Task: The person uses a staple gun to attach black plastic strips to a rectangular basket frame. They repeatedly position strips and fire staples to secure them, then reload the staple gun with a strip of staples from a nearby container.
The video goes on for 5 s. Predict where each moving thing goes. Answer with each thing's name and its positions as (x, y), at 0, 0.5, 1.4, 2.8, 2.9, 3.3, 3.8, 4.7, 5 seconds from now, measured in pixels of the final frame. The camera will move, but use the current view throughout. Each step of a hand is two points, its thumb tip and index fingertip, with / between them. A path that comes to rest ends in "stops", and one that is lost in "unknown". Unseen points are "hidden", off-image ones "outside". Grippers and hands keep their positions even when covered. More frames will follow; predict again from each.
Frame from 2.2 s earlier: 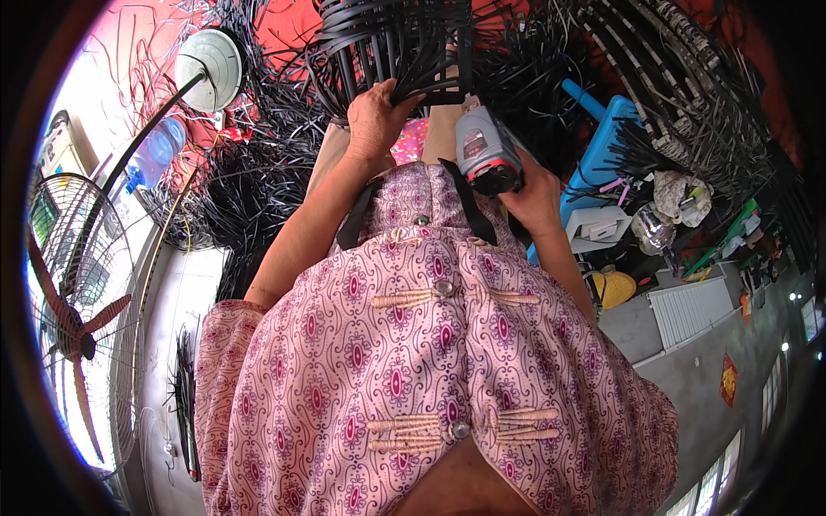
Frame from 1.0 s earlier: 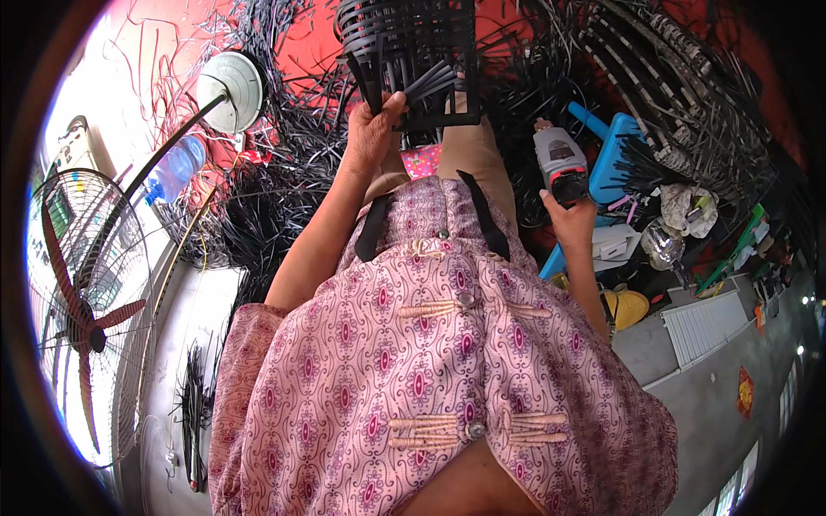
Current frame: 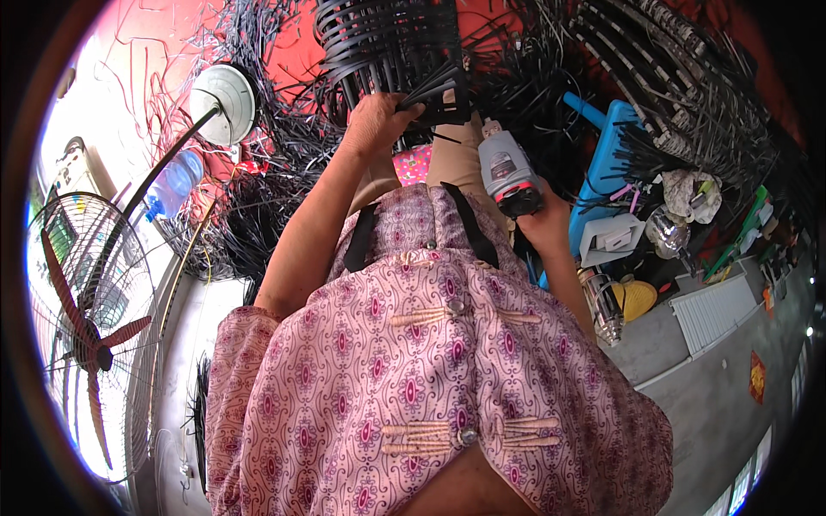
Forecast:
grey pneumatic staple gun: (507, 170) (492, 161) (490, 158) (562, 162) (559, 160) (554, 155) (547, 153) (542, 154) (533, 158)
bunch of short black plastic strips: (423, 89) (429, 94) (432, 96) (424, 87) (422, 86) (420, 79) (414, 76) (323, 76) (417, 73)
left hand: (422, 110)/(407, 112) (426, 111)/(410, 111) (428, 114)/(414, 112) (421, 113)/(419, 106) (422, 110)/(417, 107) (426, 109)/(419, 106) (418, 99)/(421, 107) (363, 85)/(377, 94) (428, 103)/(418, 104)
right hand: (509, 199)/(526, 170) (498, 188)/(515, 159) (497, 186)/(513, 153) (541, 192)/(554, 186) (539, 190)/(553, 182) (533, 187)/(549, 177) (526, 186)/(543, 172) (521, 187)/(538, 176) (517, 191)/(532, 178)

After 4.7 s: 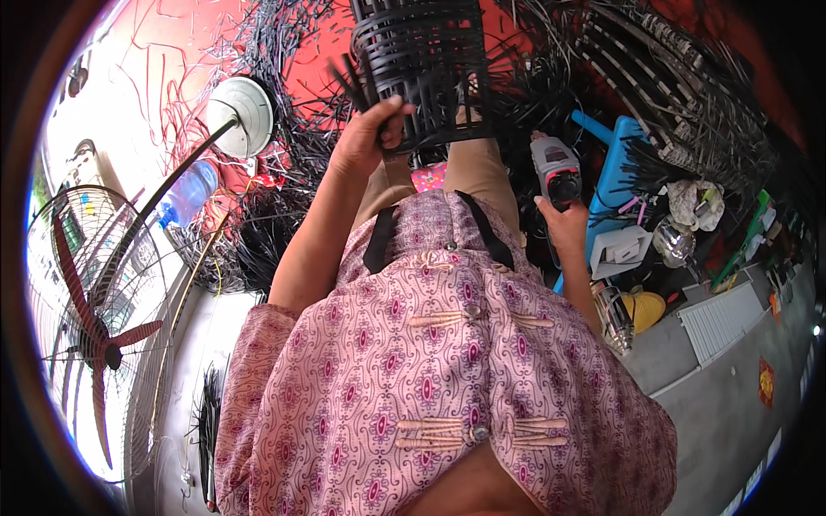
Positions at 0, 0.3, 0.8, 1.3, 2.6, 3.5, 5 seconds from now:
grey pneumatic staple gun: (556, 169) (548, 173) (520, 174) (510, 166) (505, 164) (514, 87) (572, 103)
bunch of short black plastic strips: (357, 90) (442, 92) (448, 99) (447, 103) (451, 102) (436, 94) (372, 66)
left hand: (395, 101)/(408, 110) (453, 120)/(443, 121) (456, 123)/(441, 124) (455, 123)/(441, 124) (457, 123)/(444, 125) (451, 114)/(445, 128) (397, 74)/(431, 90)
right hand: (537, 200)/(552, 189) (534, 204)/(548, 191) (524, 201)/(535, 176) (513, 192)/(527, 163) (512, 190)/(525, 165) (504, 103)/(501, 89) (557, 130)/(581, 92)

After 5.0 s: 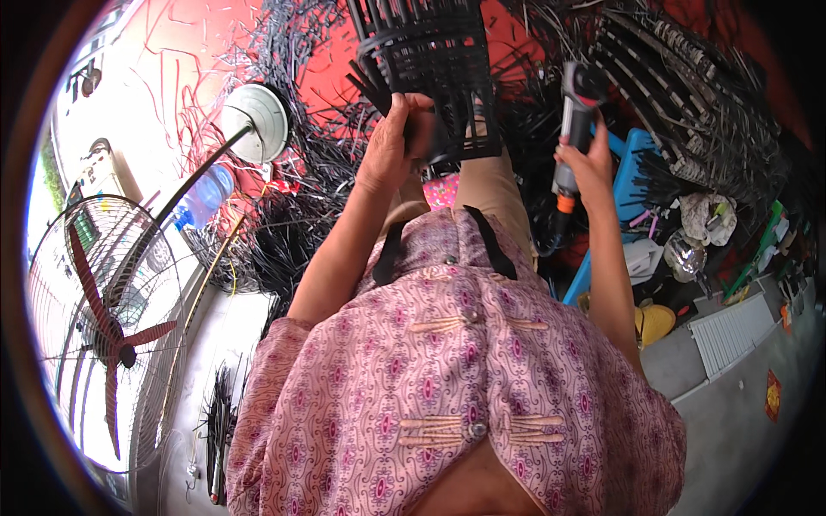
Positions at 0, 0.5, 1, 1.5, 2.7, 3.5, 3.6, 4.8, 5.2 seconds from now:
grey pneumatic staple gun: (577, 119) (665, 199) (546, 190) (513, 183) (512, 180) (548, 171) (556, 172) (579, 172) (537, 173)
bunch of short black plastic strips: (373, 88) (386, 84) (450, 110) (451, 112) (453, 113) (442, 104) (438, 105) (452, 102) (451, 105)
left hand: (397, 96)/(433, 111) (423, 100)/(426, 110) (457, 138)/(447, 140) (459, 138)/(448, 138) (461, 134)/(451, 136) (450, 124)/(449, 135) (448, 123)/(448, 134) (459, 125)/(444, 120) (455, 125)/(435, 125)
right hand: (561, 147)/(586, 107) (608, 235)/(624, 213) (537, 230)/(559, 192) (518, 218)/(533, 181) (518, 211)/(532, 175) (540, 207)/(553, 187) (545, 208)/(557, 190) (556, 207)/(567, 199) (535, 211)/(545, 186)

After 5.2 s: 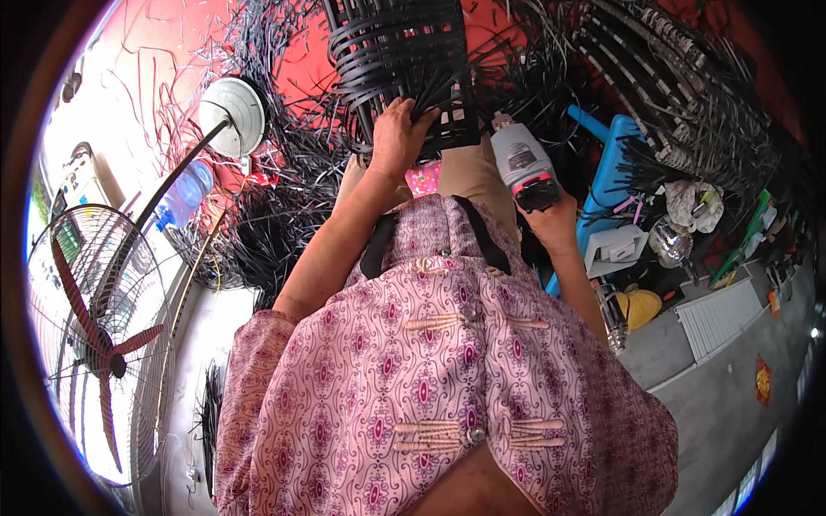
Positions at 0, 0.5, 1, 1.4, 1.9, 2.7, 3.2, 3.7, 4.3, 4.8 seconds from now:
grey pneumatic staple gun: (521, 163) (498, 154) (499, 152) (502, 153) (500, 153) (506, 145) (576, 155) (605, 150) hidden hidden
black woven basket frame: (401, 68) (404, 69) (404, 70) (405, 69) (406, 70) (406, 65) (407, 61) (407, 49) (399, 33) (392, 20)
left hand: (436, 113)/(415, 114) (436, 112)/(417, 113) (436, 113)/(416, 113) (438, 112)/(416, 114) (436, 112)/(418, 114) (437, 110)/(417, 114) (436, 106)/(421, 110) (387, 106)/(385, 113) (520, 275)/(560, 211) (532, 0)/(541, 22)
right hand: (519, 202)/(529, 176) (502, 189)/(515, 149) (504, 186)/(514, 150) (506, 187)/(516, 150) (508, 186)/(515, 152) (501, 182)/(511, 158) (548, 182)/(556, 185) (566, 186)/(572, 190) outside/(559, 504) unknown

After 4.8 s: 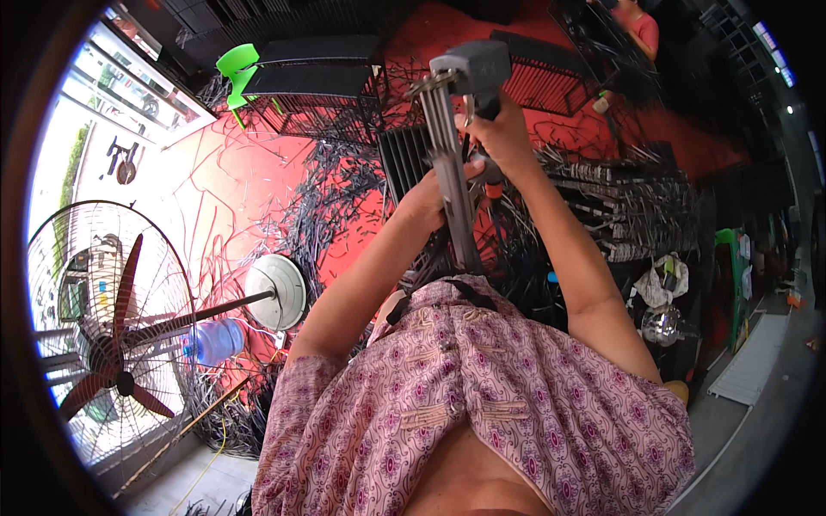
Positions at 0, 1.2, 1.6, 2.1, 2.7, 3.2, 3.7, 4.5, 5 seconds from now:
grey pneumatic staple gun: (465, 110) (532, 208) (542, 222) (529, 219) (529, 226) (530, 227) (532, 230) (513, 227) (514, 224)
left hand: (478, 162)/(484, 171) (529, 178)/(535, 182) (545, 197)/(546, 201) (534, 196)/(533, 200) (533, 202)/(533, 207) (533, 204)/(533, 209) (537, 207)/(535, 212) (516, 205)/(516, 210) (516, 203)/(517, 209)
right hand: (456, 120)/(467, 103) (571, 232)/(569, 227) (599, 373)/(598, 373) (591, 360)/(589, 370) (586, 363)/(584, 367) (588, 387)/(587, 388) (590, 381)/(590, 382) (602, 374)/(602, 375) (603, 375)/(606, 379)

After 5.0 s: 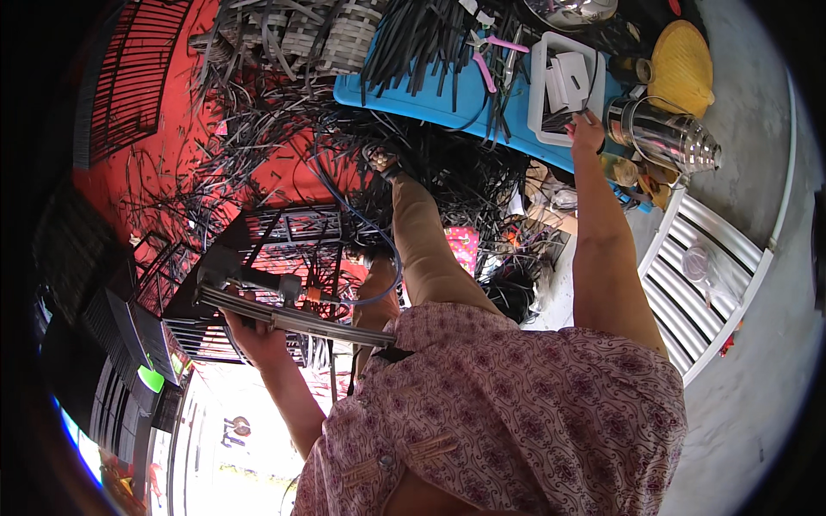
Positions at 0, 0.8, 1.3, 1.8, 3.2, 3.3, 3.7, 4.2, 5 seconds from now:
grey pneumatic staple gun: (250, 295) (232, 325) (237, 372) (240, 372) (265, 301) (260, 305) (263, 314) (253, 359) (259, 380)
strip of metal staples: (582, 112) (215, 322) (229, 385) (237, 388) hidden hidden hidden (245, 377) (243, 381)
left hand: (222, 304)/(231, 288) (215, 331)/(225, 310) (225, 373)/(238, 371) (230, 375)/(240, 367) (243, 317)/(251, 297) (240, 317)/(249, 295) (248, 324)/(258, 302) (246, 363)/(265, 360) (253, 380)/(275, 384)
right hand: (574, 114)/(583, 110) (210, 336)/(185, 291) (238, 391)/(220, 380) (251, 390)/(221, 382) (582, 76)/(592, 82) (581, 85)/(590, 86) (494, 72)/(492, 65) (239, 378)/(236, 366) (240, 384)/(243, 374)

